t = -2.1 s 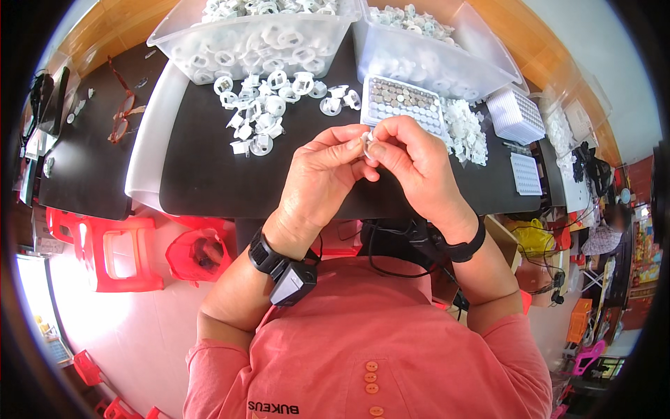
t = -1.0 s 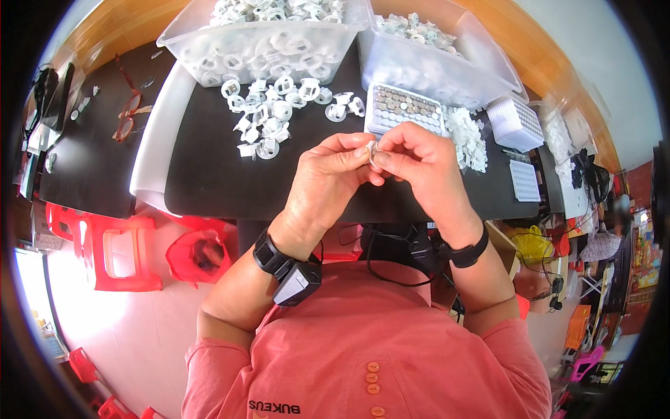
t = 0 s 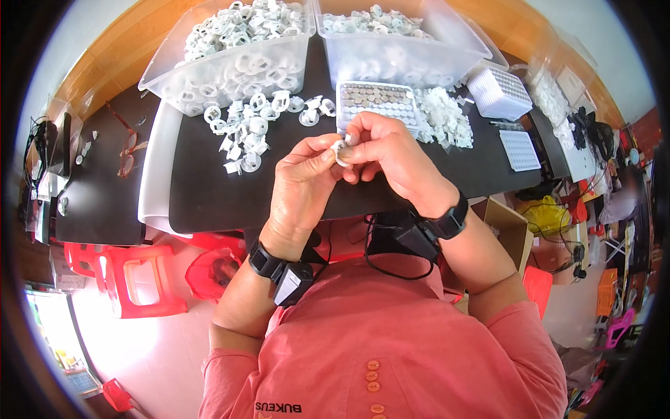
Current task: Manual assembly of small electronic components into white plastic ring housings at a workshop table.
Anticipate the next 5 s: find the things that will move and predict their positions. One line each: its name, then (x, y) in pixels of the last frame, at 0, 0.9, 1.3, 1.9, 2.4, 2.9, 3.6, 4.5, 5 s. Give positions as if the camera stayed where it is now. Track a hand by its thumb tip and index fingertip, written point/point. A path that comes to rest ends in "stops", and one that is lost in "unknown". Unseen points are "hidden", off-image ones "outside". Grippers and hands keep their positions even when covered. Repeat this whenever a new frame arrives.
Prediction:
white plastic ring housing: (340, 153) (340, 151) (342, 149) (340, 145) (338, 154) (334, 153) (339, 158) (349, 165) (345, 162)
left hand: (327, 148)/(338, 140) (326, 148)/(336, 137) (334, 152)/(342, 135) (330, 147)/(339, 133) (330, 151)/(333, 144) (325, 152)/(328, 148) (326, 137)/(337, 147) (333, 143)/(352, 153) (330, 148)/(346, 151)
right hand: (346, 151)/(353, 147) (349, 151)/(351, 151) (349, 163)/(354, 150) (351, 153)/(354, 149) (345, 153)/(353, 157) (342, 155)/(346, 159) (351, 148)/(352, 145) (362, 153)/(369, 139) (353, 158)/(357, 155)

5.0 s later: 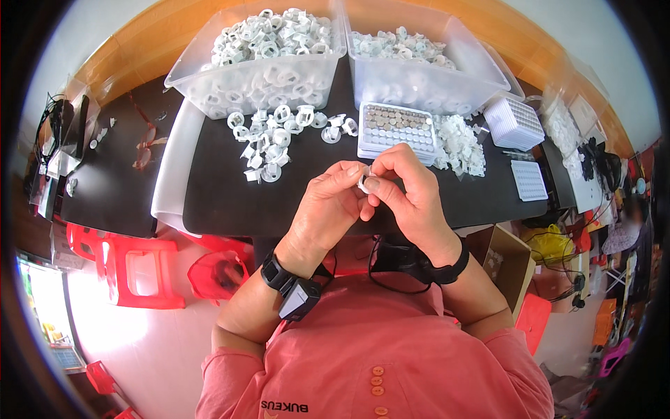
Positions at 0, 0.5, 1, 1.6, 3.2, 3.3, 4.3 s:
left hand: (352, 166)/(366, 170) (366, 184)/(375, 162) (378, 193)/(379, 167) (381, 192)/(381, 170) (352, 192)/(366, 168) (352, 193)/(366, 169) (347, 196)/(363, 168)
right hand: (373, 178)/(377, 175) (383, 176)/(385, 172) (381, 185)/(385, 179) (382, 182)/(387, 181) (485, 184)/(487, 181) (489, 185)/(491, 183) (492, 186)/(494, 181)

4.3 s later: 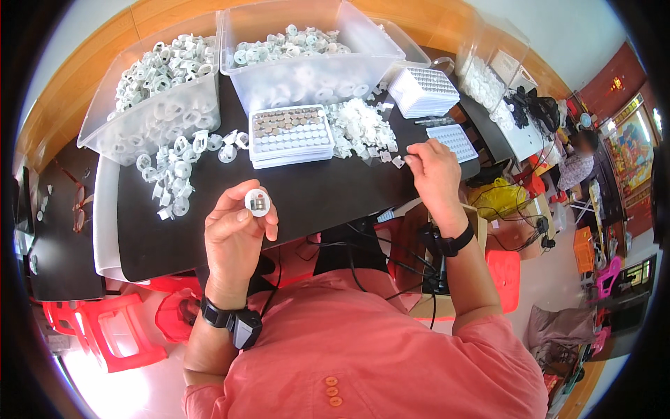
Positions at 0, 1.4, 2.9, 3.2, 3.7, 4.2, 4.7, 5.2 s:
small white plastic cover: (398, 161) (384, 183) (296, 176) (256, 181) (252, 187) hidden hidden hidden
left hand: (245, 213)/(256, 180) (245, 213)/(258, 181) (241, 203)/(253, 188) (235, 200)/(251, 183) (237, 200)/(254, 182) (241, 201)/(256, 182) (243, 195)/(259, 174) outside
right hand: (411, 160)/(412, 155) (390, 193)/(386, 184) (314, 189)/(308, 177) (264, 188)/(262, 180) (266, 188)/(262, 187) (260, 188)/(261, 181) (265, 185)/(263, 175) (306, 47)/(307, 39)

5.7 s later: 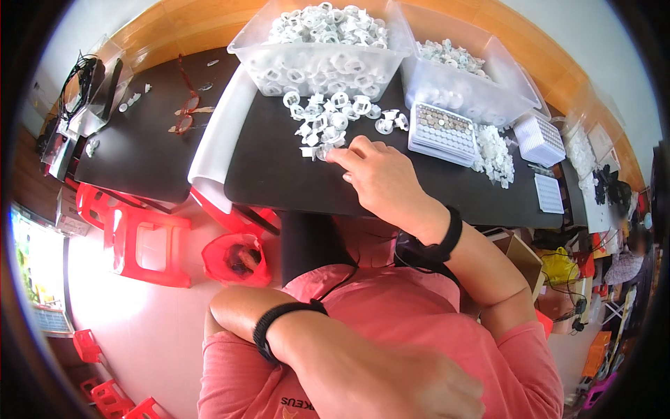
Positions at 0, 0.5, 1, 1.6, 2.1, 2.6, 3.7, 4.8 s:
white plastic ring housing: hidden (362, 147) (382, 156) (409, 172) (427, 188) (432, 182) (440, 180) (430, 149)
white plastic ring housing: hidden (351, 142) (363, 141) (377, 140) stops
silver button cells: hidden hidden hidden hidden hidden hidden (455, 131) (414, 195)
left hand: outside (331, 174)/(335, 156) (375, 170)/(377, 154) (381, 162)/(386, 147) (413, 171)/(429, 175) (415, 174)/(429, 169) (428, 177)/(439, 170) (418, 145)/(427, 139)
right hand: (350, 175)/(337, 156) (374, 167)/(365, 146) (391, 164)/(391, 156) (414, 186)/(422, 178) (436, 201)/(442, 191) (436, 192)/(443, 173) (462, 135)/(461, 131) (418, 198)/(425, 189)

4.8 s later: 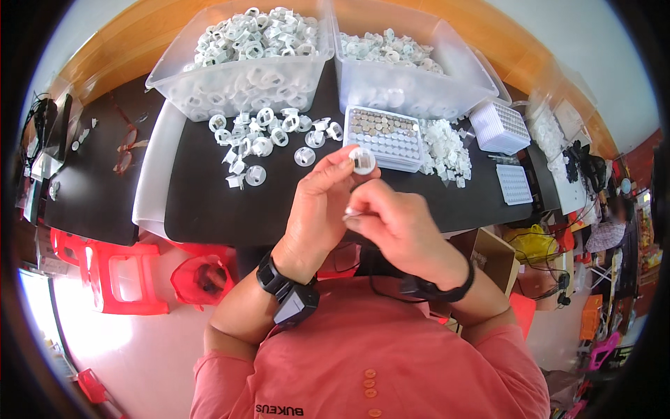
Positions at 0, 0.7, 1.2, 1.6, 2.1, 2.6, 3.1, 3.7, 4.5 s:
white plastic ring housing: (362, 160) (359, 173) (355, 191) (352, 188) (352, 184) (349, 184) (340, 180) (332, 167) (328, 166)
silver button cells: (348, 216) (355, 200) (360, 189) (356, 188) hidden hidden hidden (339, 178) (334, 178)
left hand: (346, 159)/(358, 149) (344, 172)/(354, 161) (350, 197)/(352, 177) (339, 189)/(348, 175) (338, 182)/(348, 173) (336, 177)/(346, 170) (326, 172)/(338, 165) (323, 166)/(324, 152) (327, 172)/(323, 156)
right hand: (353, 218)/(359, 207) (350, 237)/(343, 230) (368, 193)/(369, 189) (361, 194)/(364, 190) (358, 194)/(362, 187) (355, 190)/(359, 188) (347, 189)/(355, 187) (345, 178)/(343, 176) (339, 175)/(330, 184)

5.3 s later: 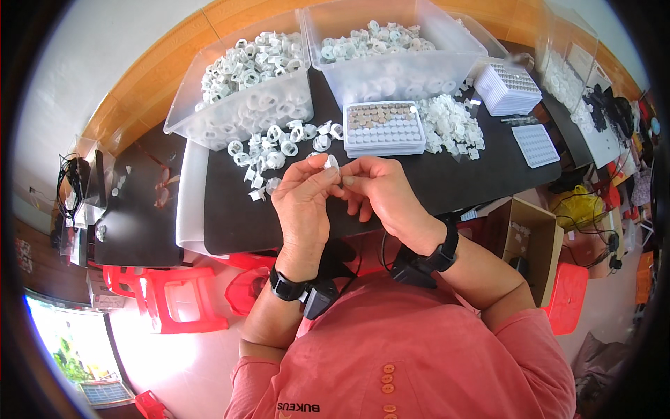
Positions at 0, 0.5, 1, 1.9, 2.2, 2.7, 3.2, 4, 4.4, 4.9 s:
white plastic ring housing: (331, 166) (324, 152) (312, 161) (346, 172) (354, 177) (359, 183) (356, 181) (360, 184) (355, 185) hidden
silver button cells: (341, 180) hidden hidden hidden (338, 236) hidden hidden (361, 184) (356, 186) hidden
left hand: (326, 169)/(322, 158) (306, 158)/(321, 151) (298, 160)/(313, 156) (328, 172)/(348, 173) (338, 181)/(346, 168) (350, 185)/(356, 173) (345, 184)/(353, 174) (345, 182)/(358, 174) (340, 183)/(353, 175) unknown
right hand: (346, 175)/(339, 180) (325, 206)/(327, 202) (315, 222)/(320, 217) (338, 235)/(335, 229) (346, 240)/(342, 238) (373, 185)/(365, 183) (364, 185)/(368, 181) (378, 173)/(385, 171) (417, 119)/(420, 113) (419, 117)/(421, 111)

